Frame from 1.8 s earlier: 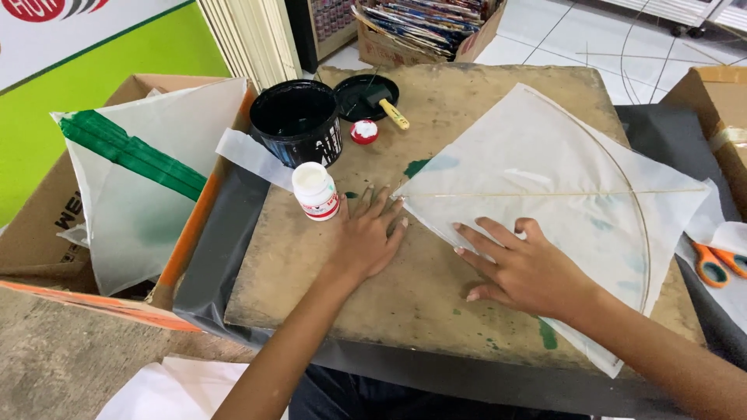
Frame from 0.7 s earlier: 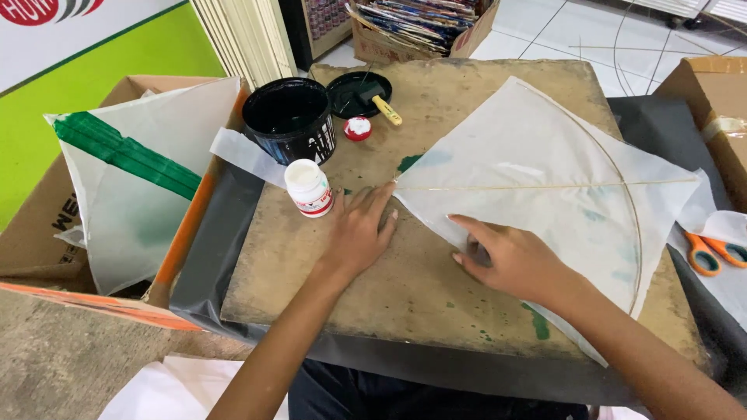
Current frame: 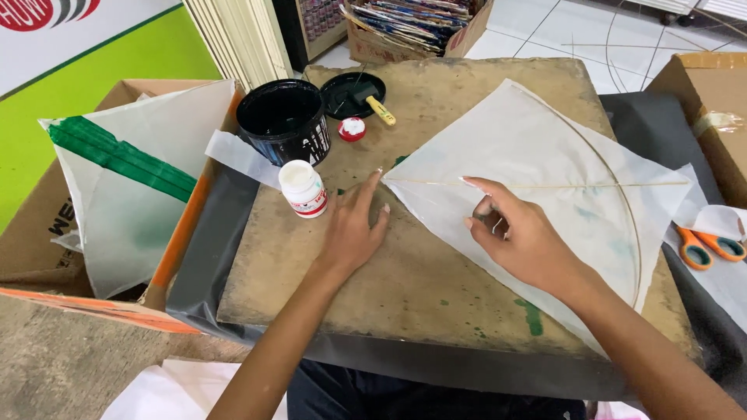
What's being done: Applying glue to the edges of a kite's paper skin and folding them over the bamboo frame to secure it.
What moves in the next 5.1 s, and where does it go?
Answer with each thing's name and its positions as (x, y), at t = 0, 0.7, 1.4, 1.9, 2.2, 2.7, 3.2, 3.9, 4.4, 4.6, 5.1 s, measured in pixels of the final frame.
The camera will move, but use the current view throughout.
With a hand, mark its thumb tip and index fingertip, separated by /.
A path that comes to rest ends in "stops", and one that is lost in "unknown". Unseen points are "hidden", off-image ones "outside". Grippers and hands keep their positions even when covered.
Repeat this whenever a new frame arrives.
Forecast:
left hand: (382, 208)/(379, 170) (391, 212)/(394, 182) (390, 216)/(396, 186) (398, 226)/(406, 202) (397, 225)/(400, 204) (394, 224)/(397, 198) (392, 222)/(391, 192) (392, 221)/(389, 192) (396, 218)/(399, 191) (410, 233)/(417, 213) (443, 268)/(458, 245)
right hand: (475, 229)/(466, 184) (460, 252)/(444, 219) (459, 253)/(439, 218) (463, 253)/(433, 239) (463, 250)/(437, 229) (436, 272)/(427, 232) (435, 283)/(429, 233) (483, 318)/(477, 273) (502, 298)/(489, 256) (482, 300)/(467, 261) (475, 301)/(461, 268)

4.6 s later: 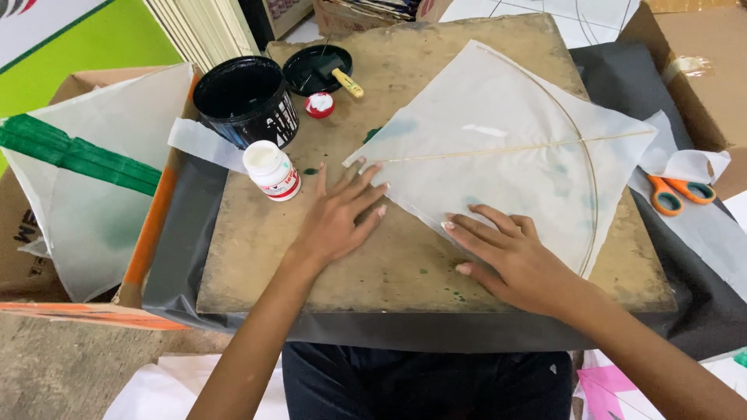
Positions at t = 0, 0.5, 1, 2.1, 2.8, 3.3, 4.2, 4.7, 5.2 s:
left hand: (384, 208)/(390, 187) (419, 239)/(434, 215) (415, 235)/(426, 217) (427, 245)/(436, 224) (419, 237)/(426, 226) (414, 233)/(420, 202) (420, 244)/(423, 213) (416, 243)/(430, 211) (417, 241)/(430, 217)
right hand: (459, 267)/(442, 230) (452, 269)/(438, 238) (464, 267)/(446, 250) (460, 298)/(450, 241) (445, 295)/(447, 244) (462, 291)/(445, 237) (444, 312)/(443, 247) (471, 315)/(467, 262) (465, 284)/(450, 238)

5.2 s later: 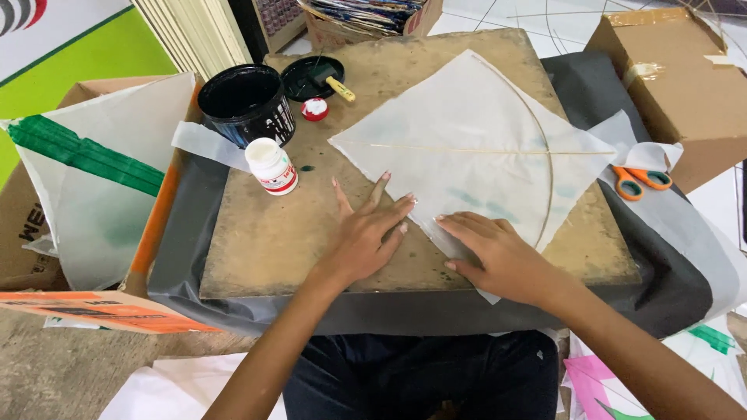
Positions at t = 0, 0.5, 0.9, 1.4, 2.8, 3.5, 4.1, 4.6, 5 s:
small white glue jar with red label: (271, 167) (271, 167) (268, 163) (284, 169) (294, 172) (272, 166) stops
left hand: (405, 224)/(416, 202) (336, 179)/(339, 154) (257, 168)/(247, 144) (282, 183)/(263, 142) (280, 174)/(266, 147) (276, 173)/(268, 149) (422, 236)/(433, 218) (416, 234)/(425, 218) (415, 234)/(422, 217)
right hand: (449, 262)/(435, 220) (413, 197)/(403, 155) (284, 159)/(262, 128) (286, 173)/(281, 169) (284, 205)/(284, 179) (380, 192)/(359, 155) (440, 280)/(427, 238) (447, 297)/(442, 250) (489, 340)/(481, 286)

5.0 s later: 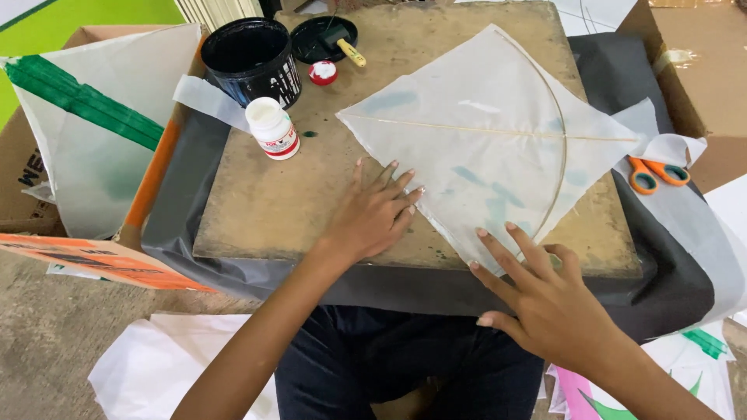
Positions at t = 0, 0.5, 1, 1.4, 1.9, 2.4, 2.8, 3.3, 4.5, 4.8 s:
left hand: (411, 210)/(421, 194) (421, 209)/(430, 165) (349, 148)/(351, 119) (244, 138)/(232, 106) (278, 143)/(252, 93) (285, 137)/(261, 95) (284, 136)/(262, 95) (287, 137)/(263, 91) (425, 214)/(446, 194) (433, 233)/(462, 213)
right hand: (475, 321)/(474, 268) (463, 268)/(452, 222) (419, 177)/(412, 135) (279, 122)/(250, 96) (288, 141)/(280, 130) (288, 144)/(280, 130) (300, 146)/(290, 136) (279, 126)/(270, 120) (487, 238)/(459, 201) (483, 273)/(474, 235)

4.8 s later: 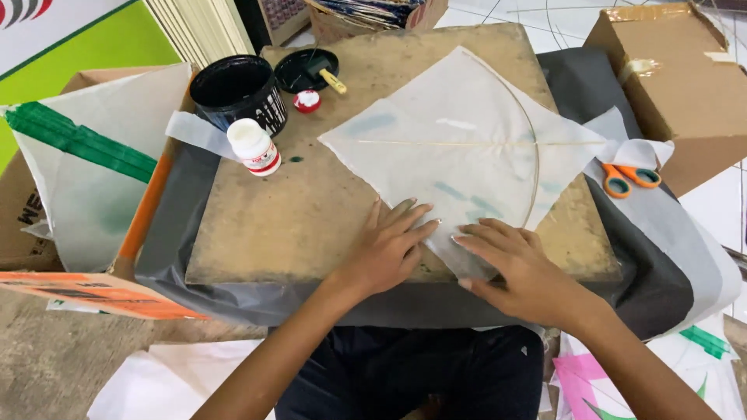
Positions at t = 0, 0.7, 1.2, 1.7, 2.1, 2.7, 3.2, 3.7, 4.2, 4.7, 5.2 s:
left hand: (416, 245)/(442, 224) (414, 256)/(432, 224) (421, 244)/(432, 218) (453, 257)/(458, 230) (455, 227)/(467, 208) (446, 225)/(460, 205) (449, 242)/(458, 214) (445, 251)/(442, 237) (453, 239)/(458, 235) (452, 238)/(462, 224) (444, 239)/(452, 221)
right hand: (464, 280)/(455, 245) (454, 337)/(452, 267) (491, 358)/(478, 290) (482, 288)/(471, 232) (477, 271)/(469, 226) (471, 339)/(461, 265) (493, 293)/(501, 232) (480, 278)/(482, 247) (494, 273)/(493, 243) (489, 278)/(488, 252) (508, 269)/(516, 248)

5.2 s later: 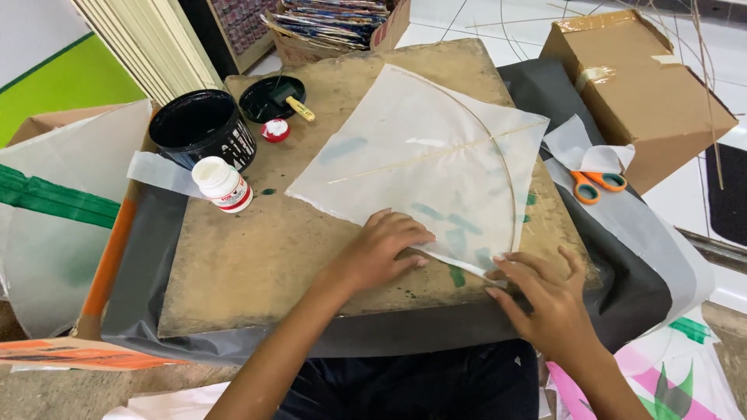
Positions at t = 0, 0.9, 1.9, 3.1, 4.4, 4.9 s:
left hand: (426, 263)/(432, 243) (429, 263)/(446, 242) (370, 253)/(389, 238) (354, 252)/(357, 255) (346, 239)/(366, 230) (348, 239)/(365, 228)
right hand: (493, 289)/(498, 268) (472, 278)/(472, 244) (486, 268)/(484, 235) (507, 254)/(506, 224) (483, 257)/(473, 223) (499, 242)/(489, 215)

